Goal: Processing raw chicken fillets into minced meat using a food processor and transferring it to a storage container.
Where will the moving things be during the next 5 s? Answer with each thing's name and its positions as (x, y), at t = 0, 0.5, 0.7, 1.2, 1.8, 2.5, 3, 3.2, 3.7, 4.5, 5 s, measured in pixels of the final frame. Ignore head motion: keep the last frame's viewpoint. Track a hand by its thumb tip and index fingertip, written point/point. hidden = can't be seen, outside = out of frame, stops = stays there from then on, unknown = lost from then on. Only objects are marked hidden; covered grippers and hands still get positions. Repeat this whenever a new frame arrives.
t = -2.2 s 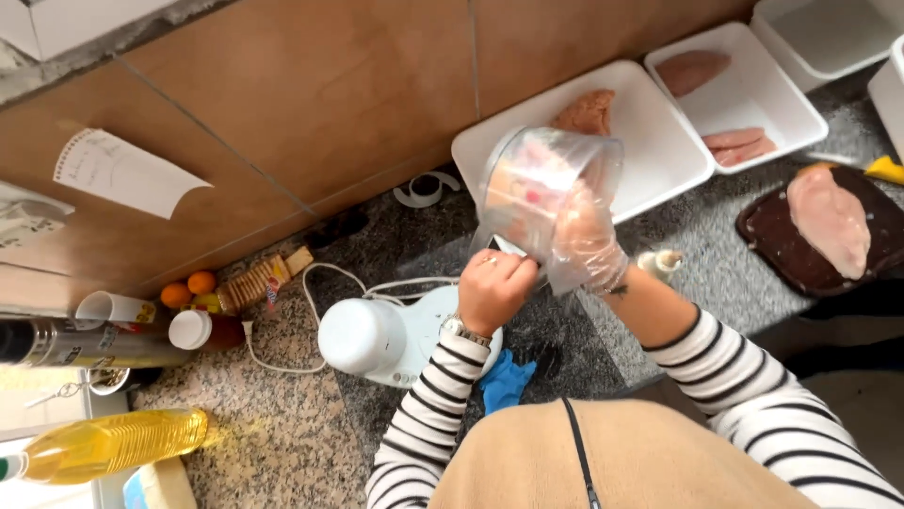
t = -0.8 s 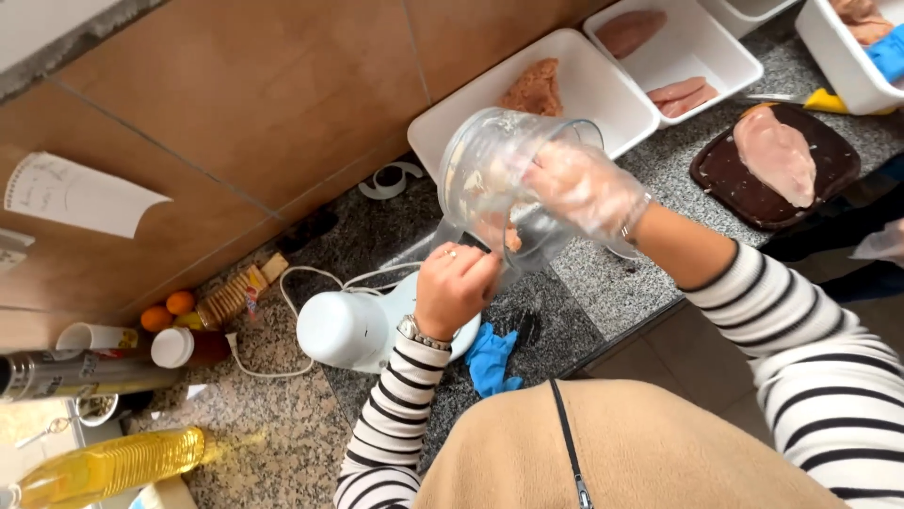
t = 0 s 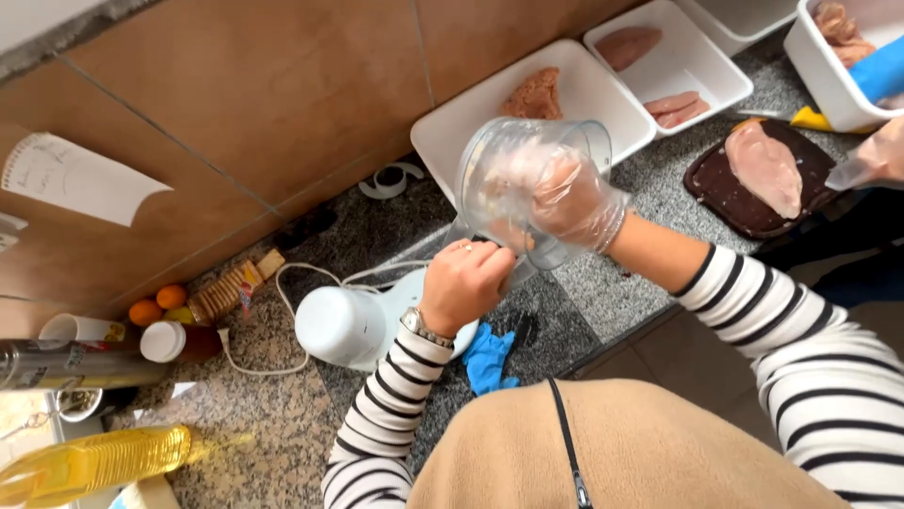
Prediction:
clear food processor bowl: (531, 189) (510, 185) (512, 178) (501, 180) (525, 177) (535, 182) (465, 140) (459, 137) (468, 146) (494, 162) (497, 164)
handful of minced chicken: (508, 219) (503, 221) (507, 220) (505, 221) (504, 209) (529, 196) (611, 37) (522, 116) stops
left hand: (500, 267)/(497, 270) (486, 259)/(483, 262) (485, 258)/(483, 259) (485, 254)/(487, 251) (520, 259)/(510, 263) (514, 253)/(506, 259) (463, 212)/(461, 213) (458, 208)/(456, 212) (461, 215)/(457, 219) (480, 224)/(476, 229) (489, 224)/(476, 233)
right hand: (511, 193)/(493, 174) (554, 223)/(532, 209) (551, 184)/(563, 183) (524, 205)/(517, 148) (513, 219)/(493, 209) (547, 172)/(522, 182) (642, 44)/(615, 63) (559, 146)/(535, 138) (510, 112)/(502, 104) (507, 174)/(514, 164) (519, 176)/(507, 155)

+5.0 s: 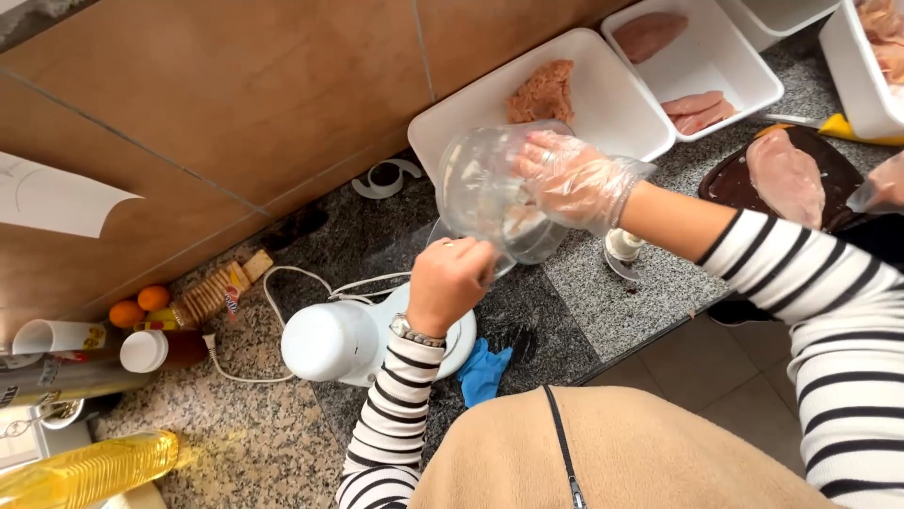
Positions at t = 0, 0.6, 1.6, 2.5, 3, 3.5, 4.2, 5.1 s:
clear food processor bowl: (503, 192) (532, 198) (538, 222) (435, 177) (436, 183) (444, 204) (567, 316) (558, 341)
left hand: (489, 257)/(474, 268) (528, 267)/(515, 275) (516, 296)/(512, 301) (448, 258)/(432, 279) (448, 261)/(428, 281) (457, 283)/(435, 306) (552, 373)/(516, 380) (541, 402)/(507, 405)
right hand: (525, 200)/(514, 174) (516, 220)/(503, 200) (582, 206)/(564, 208) (558, 123)/(568, 123) (558, 97)/(553, 109) (539, 229)/(546, 196) (687, 205)/(589, 230) (609, 252)/(622, 239)

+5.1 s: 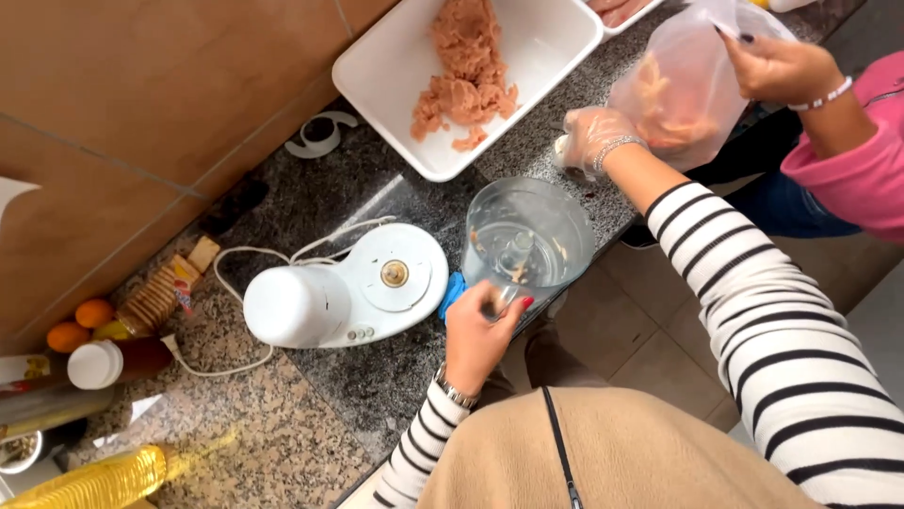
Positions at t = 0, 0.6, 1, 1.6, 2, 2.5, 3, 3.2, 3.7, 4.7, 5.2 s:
clear food processor bowl: (528, 238) (554, 234) (675, 283) outside outside outside outside outside outside outside outside
white food processor blade: (568, 150) (586, 221) (703, 288) outside outside outside outside outside outside outside outside
left hand: (524, 300)/(493, 312) (550, 298)/(520, 302) (624, 335)/(596, 322) outside outside outside outside outside outside outside outside
right hand: (562, 150)/(573, 135) (601, 236)/(593, 197) (715, 307)/(703, 261) outside outside outside outside outside outside outside outside

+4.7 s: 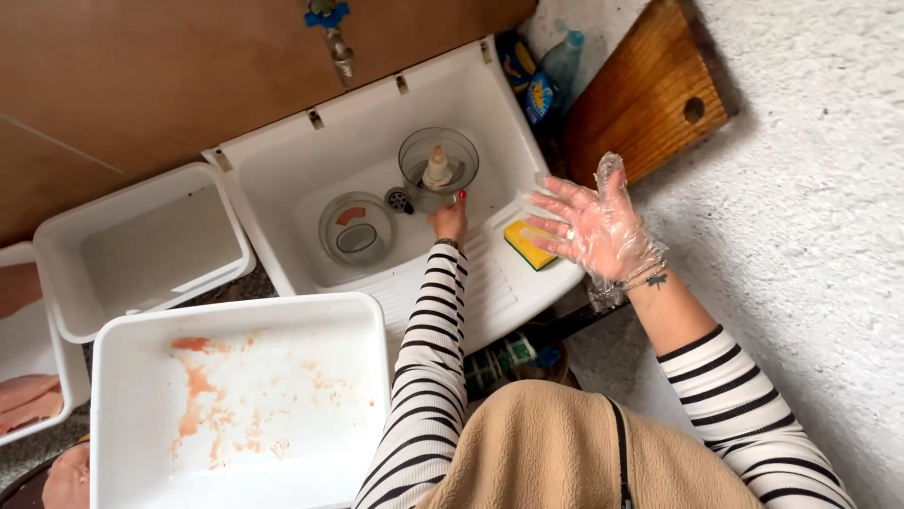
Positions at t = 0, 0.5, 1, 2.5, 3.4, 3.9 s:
clear plastic glove: hidden hidden (573, 245) (543, 286) (624, 271) (618, 280)
left hand: (464, 195)/(459, 208) (465, 215)/(454, 211) (587, 324)/(571, 307) (498, 279)/(479, 285) (600, 211)/(604, 206) (614, 224)/(602, 218)
right hand: (622, 168)/(544, 183) (621, 171)/(538, 189) (566, 185)/(544, 199) (555, 308)/(534, 284) (675, 325)/(681, 323) (684, 313)/(686, 304)

